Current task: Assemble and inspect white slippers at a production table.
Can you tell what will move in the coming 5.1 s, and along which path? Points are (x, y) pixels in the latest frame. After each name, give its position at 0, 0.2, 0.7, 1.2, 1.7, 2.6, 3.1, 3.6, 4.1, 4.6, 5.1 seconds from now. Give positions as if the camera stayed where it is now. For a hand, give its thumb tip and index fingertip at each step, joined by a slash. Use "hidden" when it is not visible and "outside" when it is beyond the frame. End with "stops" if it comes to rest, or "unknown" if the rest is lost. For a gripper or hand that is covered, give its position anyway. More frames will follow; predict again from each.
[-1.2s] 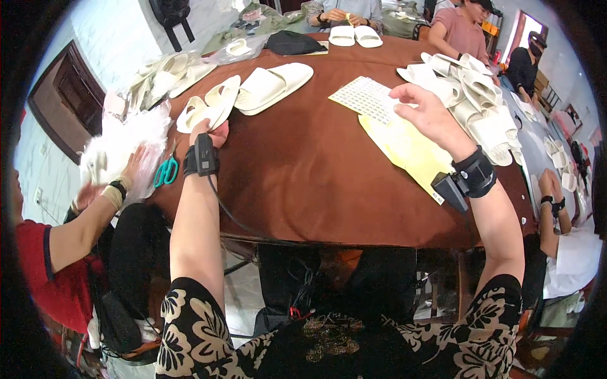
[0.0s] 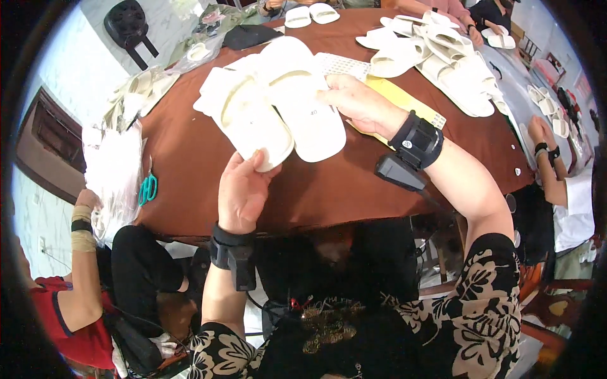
white slipper: (249, 118) (259, 138) stops
white slipper: (302, 98) (309, 121) (314, 125) stops
small round size sticker: (314, 113) (319, 119) (330, 132) (330, 132) (330, 132) hidden hidden hidden hidden (353, 105) (366, 112)
left hand: (255, 150)/(260, 137) (261, 168)/(272, 162) (255, 117)/(262, 115) (296, 98)/(293, 93) stops
right hand: (314, 93)/(303, 94) (314, 109)/(308, 112) (332, 106)/(329, 99) (339, 127)/(328, 124) (331, 126)/(327, 122) (332, 126)/(326, 123) (333, 126)/(326, 123) (332, 123)/(325, 122) (331, 126)/(326, 125) (352, 101)/(346, 97) (367, 104)/(364, 101)

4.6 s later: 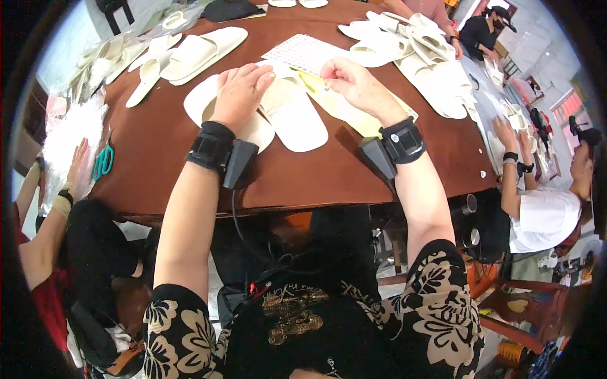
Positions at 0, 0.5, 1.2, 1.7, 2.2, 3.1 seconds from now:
small round size sticker: (328, 88) (338, 98) (333, 94) (344, 75) (368, 56) (280, 75)
right hand: (327, 84)/(322, 79) (341, 90)/(337, 87) (338, 93)/(335, 88) (348, 84)/(346, 74) (376, 65)/(372, 57) (311, 63)/(311, 57)

